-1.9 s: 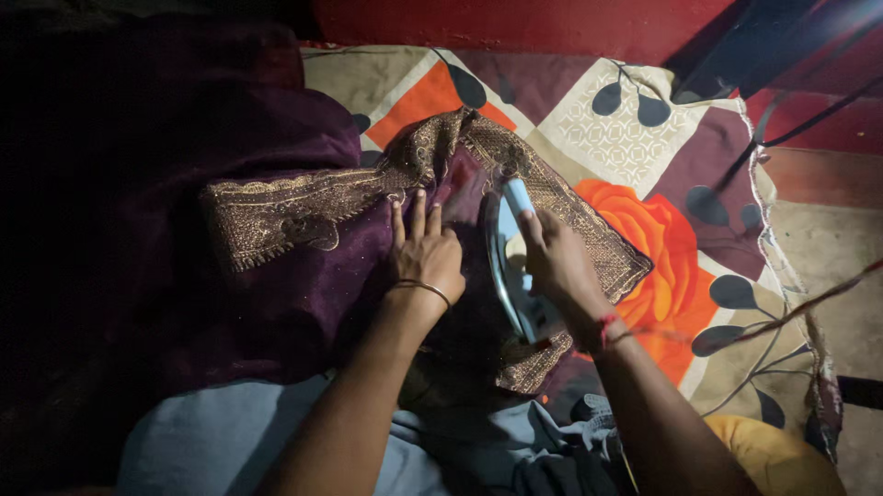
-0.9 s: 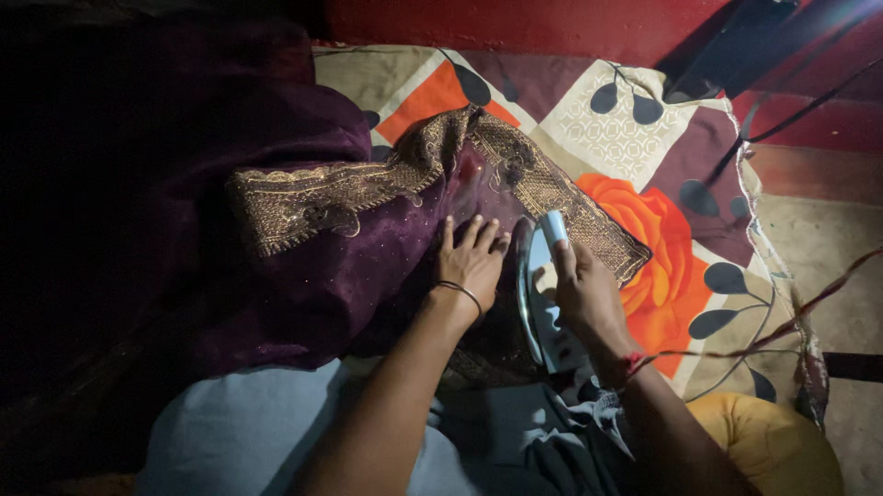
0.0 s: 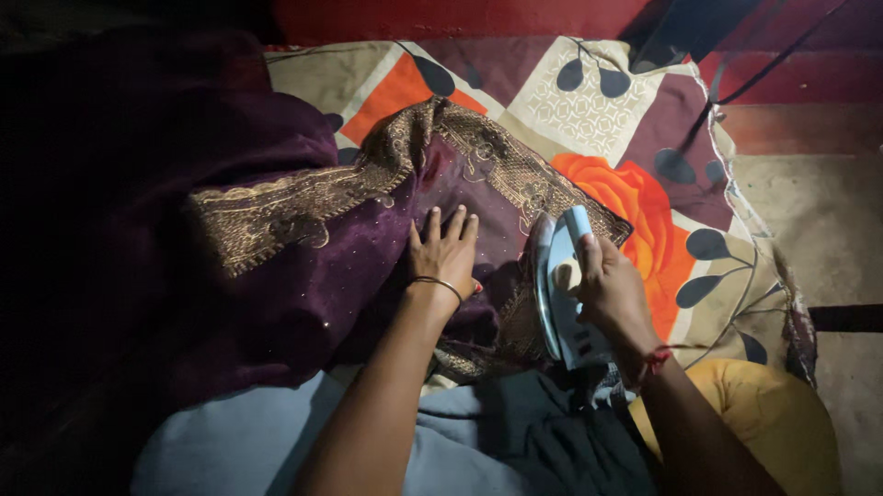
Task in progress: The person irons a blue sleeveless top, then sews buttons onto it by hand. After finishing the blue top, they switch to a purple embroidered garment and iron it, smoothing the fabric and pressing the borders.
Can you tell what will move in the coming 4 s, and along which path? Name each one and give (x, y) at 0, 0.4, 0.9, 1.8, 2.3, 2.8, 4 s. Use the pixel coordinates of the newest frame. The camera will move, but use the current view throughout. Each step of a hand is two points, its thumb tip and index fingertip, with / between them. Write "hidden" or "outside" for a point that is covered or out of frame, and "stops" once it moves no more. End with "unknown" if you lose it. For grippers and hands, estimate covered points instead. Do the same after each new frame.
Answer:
light blue electric iron: (567, 287) (563, 212) (580, 272) (610, 249) (702, 287) (839, 170) (798, 182)
purple garment with gold embroidered border: (315, 259) (315, 265) (320, 266) (337, 254) (349, 252) (384, 242) (339, 238)
left hand: (478, 289)/(472, 213) (465, 279)/(469, 217) (484, 301)/(493, 222) (495, 307)/(503, 227) (554, 305)/(540, 233) (592, 263)/(586, 207) (539, 323)/(550, 290)
right hand: (588, 236)/(580, 266) (582, 156)/(571, 190) (603, 224)/(599, 240) (646, 196)/(635, 226) (750, 255)/(730, 259) (754, 181)/(775, 177) (653, 224)/(671, 213)

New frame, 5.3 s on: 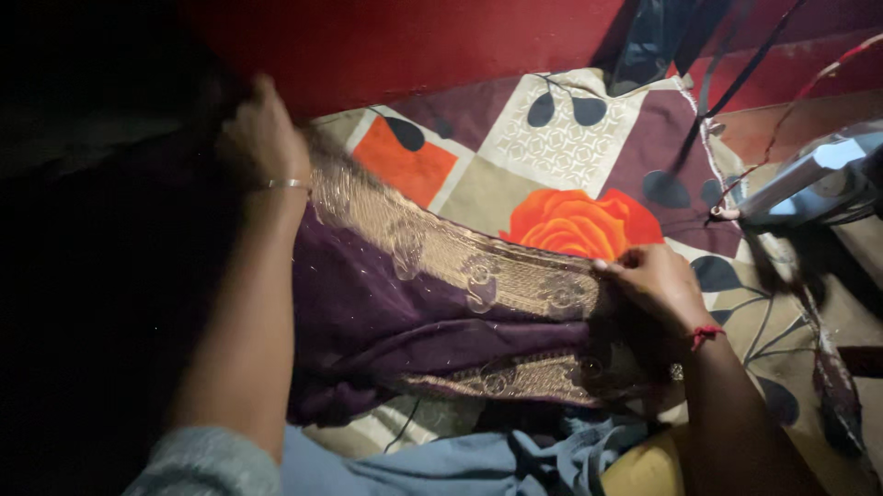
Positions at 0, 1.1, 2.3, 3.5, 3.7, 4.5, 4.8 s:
light blue electric iron: (814, 179) (814, 179) (814, 179) (828, 194) (838, 194) (609, 258) (477, 346)
purple garment with gold embroidered border: (352, 303) (351, 329) (373, 290) (376, 312) (358, 316) (304, 322) (297, 320)
left hand: (278, 117)/(265, 91) outside (428, 171)/(399, 101) (525, 268)/(506, 223) (580, 316)/(559, 259) (447, 302)/(421, 257) (414, 289)/(408, 258)
right hand: (598, 261)/(621, 272) (618, 271)/(633, 253) (602, 260)/(638, 266) (763, 224)/(819, 213) (768, 216)/(810, 203) (626, 222)/(619, 209) (461, 308)/(461, 282)

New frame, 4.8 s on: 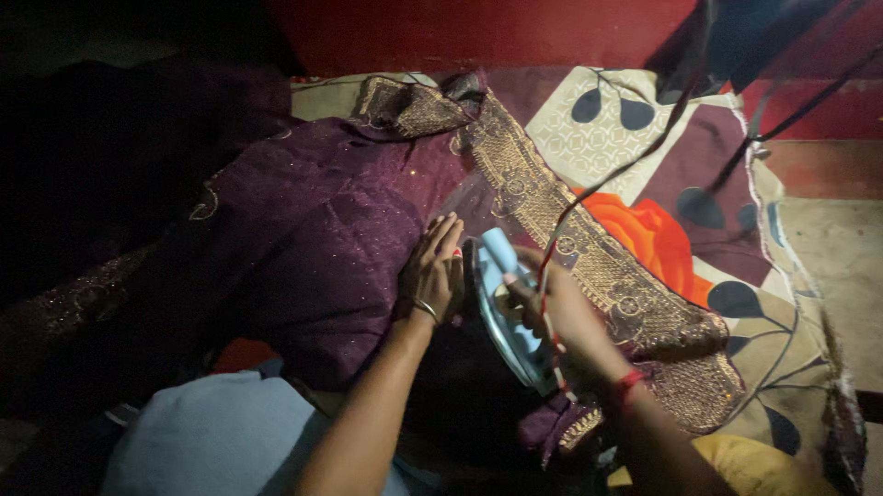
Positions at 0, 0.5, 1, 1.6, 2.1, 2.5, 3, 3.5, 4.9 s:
light blue electric iron: (515, 310) (473, 239) (505, 298) (496, 264) (507, 287) (614, 307) outside (879, 220) (819, 207)
purple garment with gold embroidered border: (345, 262) (330, 262) (333, 268) (340, 262) (343, 261) (360, 256) (393, 265) (402, 260) (388, 252)
left hand: (460, 249)/(457, 218) (448, 245)/(437, 213) (443, 239)/(439, 205) (447, 237)/(440, 203) (449, 235)/(446, 205) (524, 261)/(508, 217) (539, 230)/(511, 178) (547, 233)/(529, 184) (519, 138)/(513, 95)
right hand: (507, 270)/(508, 247) (467, 202)/(474, 186) (502, 260)/(516, 237) (496, 227)/(506, 207) (507, 249)/(521, 229) (639, 282)/(628, 261) (808, 225)/(834, 217) (785, 240)/(843, 236) (567, 250)/(617, 215)

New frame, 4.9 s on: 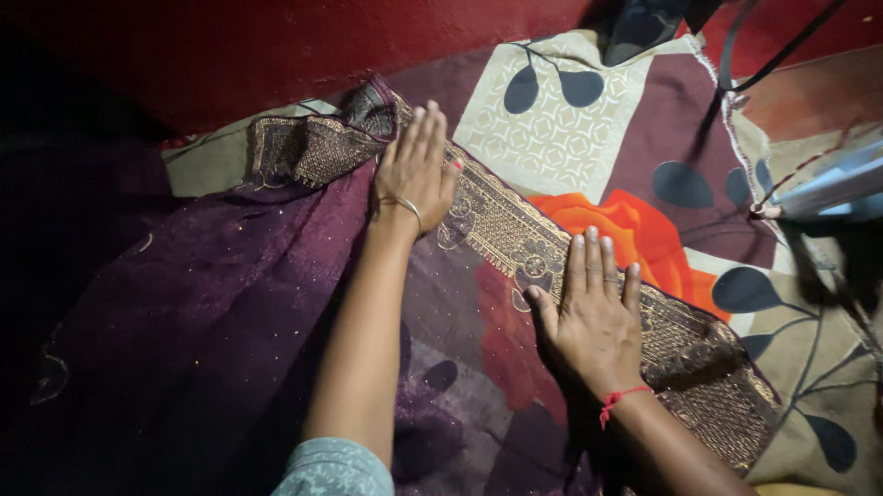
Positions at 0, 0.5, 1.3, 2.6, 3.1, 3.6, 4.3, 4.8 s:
purple garment with gold embroidered border: (317, 338) (323, 334) (310, 326) (316, 331) (320, 343) (316, 336) (302, 343) (349, 328)
left hand: (453, 160)/(434, 110) (456, 121)/(421, 74) (485, 178)/(448, 125) (431, 173)/(397, 143) (493, 286)/(451, 233) (463, 334)/(447, 316) (472, 308)/(484, 301) (300, 134)/(294, 135)
right hand: (532, 290)/(584, 236) (533, 286)/(585, 238) (534, 287)/(584, 238) (536, 287)/(585, 236) (575, 274)/(604, 243) (629, 296)/(645, 279) (574, 302)/(575, 244) (637, 318)/(625, 289)

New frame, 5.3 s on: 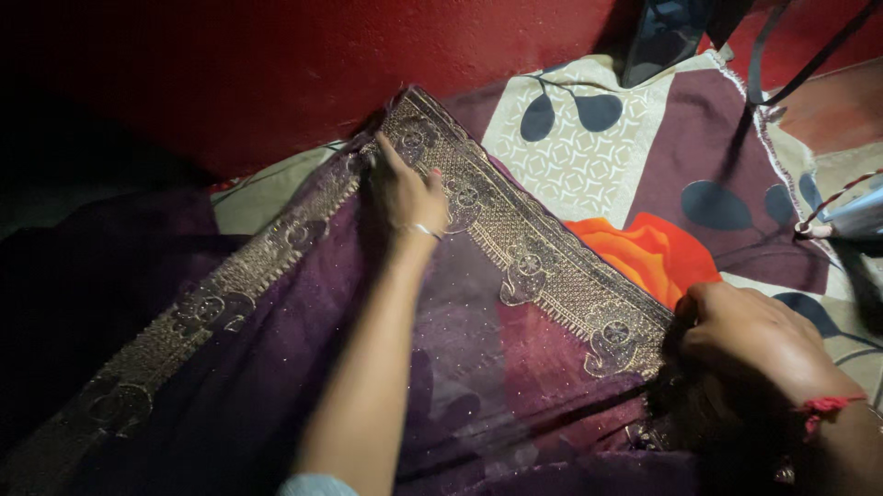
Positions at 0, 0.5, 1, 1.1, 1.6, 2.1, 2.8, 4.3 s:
light blue electric iron: (858, 215) (858, 215) outside outside (517, 404) (452, 316) (504, 477) (567, 422)
purple garment with gold embroidered border: (359, 344) (348, 370) (344, 383) (343, 387) (328, 388) (316, 383) (327, 385) (338, 367)
left hand: (439, 165)/(371, 129) (521, 255)/(470, 214) (504, 305)/(455, 254) (497, 303)/(448, 256) (465, 297)/(414, 257) (463, 293)/(413, 252) (465, 294)/(434, 259) (492, 241)/(495, 249)
right hand: (690, 347)/(691, 319) (838, 232)/(852, 250) outside outside (579, 275)/(562, 256) (504, 205)/(500, 193) (616, 283)/(606, 281) (578, 303)/(562, 293)

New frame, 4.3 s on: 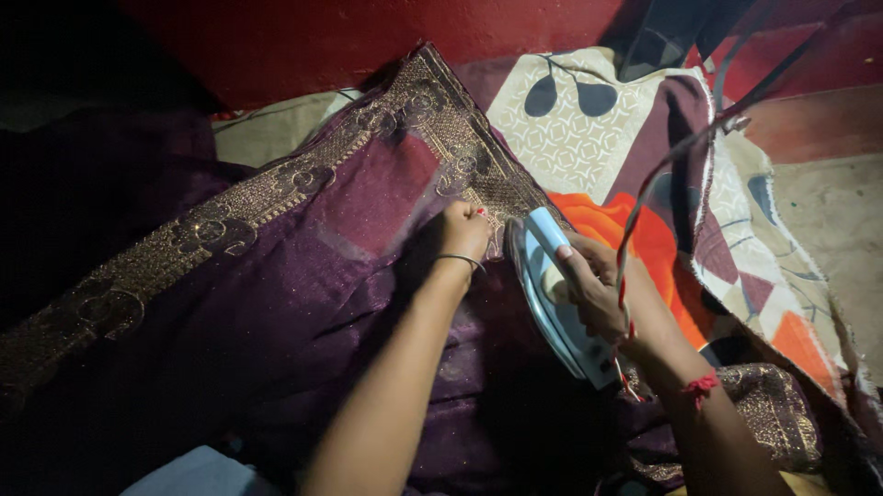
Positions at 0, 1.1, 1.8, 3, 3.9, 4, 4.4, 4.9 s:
light blue electric iron: (560, 296) (554, 287) (522, 230) (528, 218) (551, 277) (549, 276) (547, 269) (545, 263)
purple garment with gold embroidered border: (324, 303) (333, 306) (330, 297) (309, 293) (346, 288) stops
left hand: (485, 209)/(486, 216) (481, 209)/(487, 213) (468, 144)/(479, 146) (438, 190)/(395, 154) (483, 134)/(487, 135) (483, 136)/(487, 134) (491, 152)/(496, 146) (491, 125)/(494, 125)
right hand: (563, 250)/(548, 247) (558, 239)/(553, 248) (528, 173)/(532, 200) (535, 160)/(542, 168) (563, 224)/(558, 226) (559, 220)/(556, 222) (556, 215)/(554, 214) (555, 212)/(553, 214)

